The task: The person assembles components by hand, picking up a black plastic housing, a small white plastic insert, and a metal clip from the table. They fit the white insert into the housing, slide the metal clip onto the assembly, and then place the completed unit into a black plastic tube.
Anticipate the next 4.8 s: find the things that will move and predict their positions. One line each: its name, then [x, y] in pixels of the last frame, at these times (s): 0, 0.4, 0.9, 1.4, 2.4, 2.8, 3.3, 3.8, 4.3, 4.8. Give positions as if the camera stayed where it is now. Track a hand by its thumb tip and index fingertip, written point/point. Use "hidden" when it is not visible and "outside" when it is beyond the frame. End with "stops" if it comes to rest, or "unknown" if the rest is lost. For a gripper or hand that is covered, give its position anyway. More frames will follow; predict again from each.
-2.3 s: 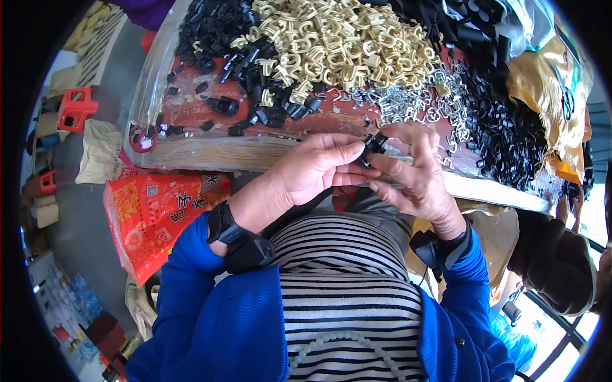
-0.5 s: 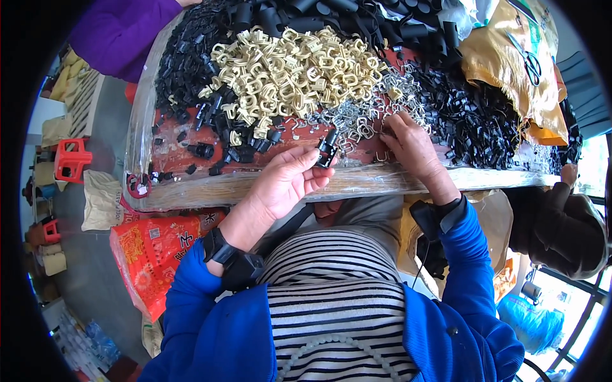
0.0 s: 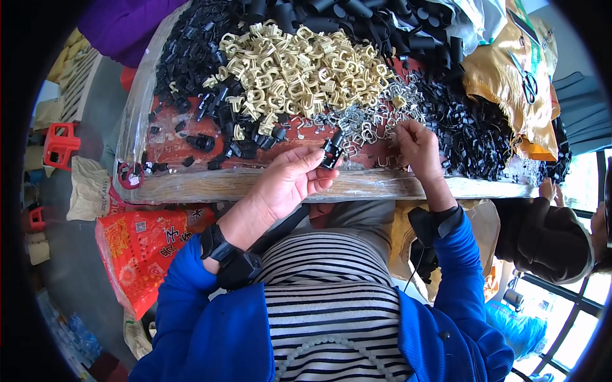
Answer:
black plastic housing: [332, 151] [357, 144] [362, 140] [357, 142] [363, 156] [361, 158] [350, 157] [349, 153] [346, 150] [352, 150]
bent metal clip: hidden [372, 142] [373, 146] [364, 162] [366, 169] [363, 167] [349, 166] [346, 161] [345, 159] hidden
cream plastic insert: [399, 101] [399, 101] [399, 101] [399, 101] [399, 101] [399, 101] [399, 101] [398, 101] [385, 132] [356, 157]
left hand: [318, 151]/[332, 152] [341, 147]/[355, 144] [348, 144]/[360, 141] [340, 142]/[356, 140] [347, 160]/[360, 154] [349, 163]/[360, 161] [340, 161]/[353, 160] [336, 160]/[348, 160] [336, 155]/[346, 152] [337, 157]/[347, 153]
right hand: [399, 130]/[397, 129] [381, 144]/[376, 147] [380, 152]/[373, 152] [374, 152]/[366, 155] [371, 169]/[376, 165] [372, 172]/[372, 166] [357, 174]/[361, 160] [397, 120]/[405, 104] [392, 132]/[386, 133] [361, 152]/[360, 153]

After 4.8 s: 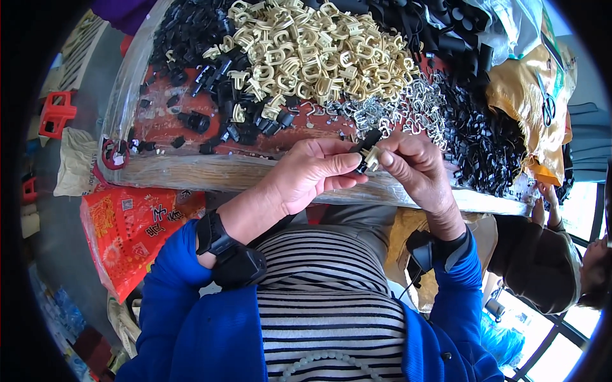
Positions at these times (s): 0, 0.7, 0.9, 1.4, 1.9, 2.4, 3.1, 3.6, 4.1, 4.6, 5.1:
black plastic housing: [367, 149] [365, 154] [356, 155] [354, 147] [358, 146] [364, 144] [365, 147] [368, 162] [368, 166] [330, 145] [331, 140]
cream plastic insert: [372, 158] [365, 159] [352, 160] [348, 151] [353, 151] [363, 149] [361, 153] [366, 167] [360, 172] [322, 149] [320, 142]
small black plastic cover: hidden hidden hidden hidden [443, 150] [399, 141] [368, 153] [370, 169] [364, 169] [328, 147] [327, 142]
left hand: [350, 155]/[361, 151] [356, 152]/[365, 157] [346, 152]/[357, 159] [342, 146]/[353, 150] [346, 145]/[356, 146] [354, 147]/[364, 148] [353, 148]/[364, 150] [355, 157]/[365, 165] [357, 161]/[362, 171] [321, 144]/[326, 135] [320, 145]/[327, 135]
right hand: [381, 154]/[378, 154] [370, 153]/[375, 152] [402, 158]/[409, 150] [456, 162]/[459, 157] [448, 150]/[446, 145] [402, 149]/[395, 136] [366, 163]/[373, 145] [357, 179]/[372, 160] [368, 188]/[378, 168] [435, 66]/[441, 58] [431, 52]/[443, 46]

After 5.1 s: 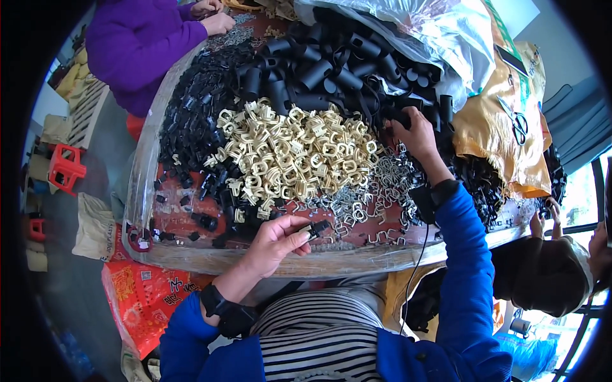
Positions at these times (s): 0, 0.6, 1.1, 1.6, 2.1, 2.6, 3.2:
black plastic housing: [314, 230] [304, 221] [348, 244] [337, 246] [334, 249] hidden hidden
cream plastic insert: [306, 232] [302, 225] [345, 245] [334, 248] hidden hidden hidden
small black plastic cover: [311, 232] [303, 223] [348, 245] [336, 247] hidden hidden hidden
black plastic tube: [402, 117] [426, 172] [375, 243] [354, 249] [347, 251] [348, 250] [363, 251]
left hand: [305, 236]/[311, 225] [296, 224]/[304, 211] [344, 243]/[351, 233] [333, 242]/[339, 235] [331, 244]/[336, 238] [338, 239]/[342, 232] [352, 230]/[350, 215]
right hand: [394, 122]/[404, 111] [439, 156]/[419, 155] [375, 238]/[368, 227] [357, 236]/[353, 227] [358, 231]/[351, 229] [354, 262]/[350, 231] [354, 277]/[350, 226]

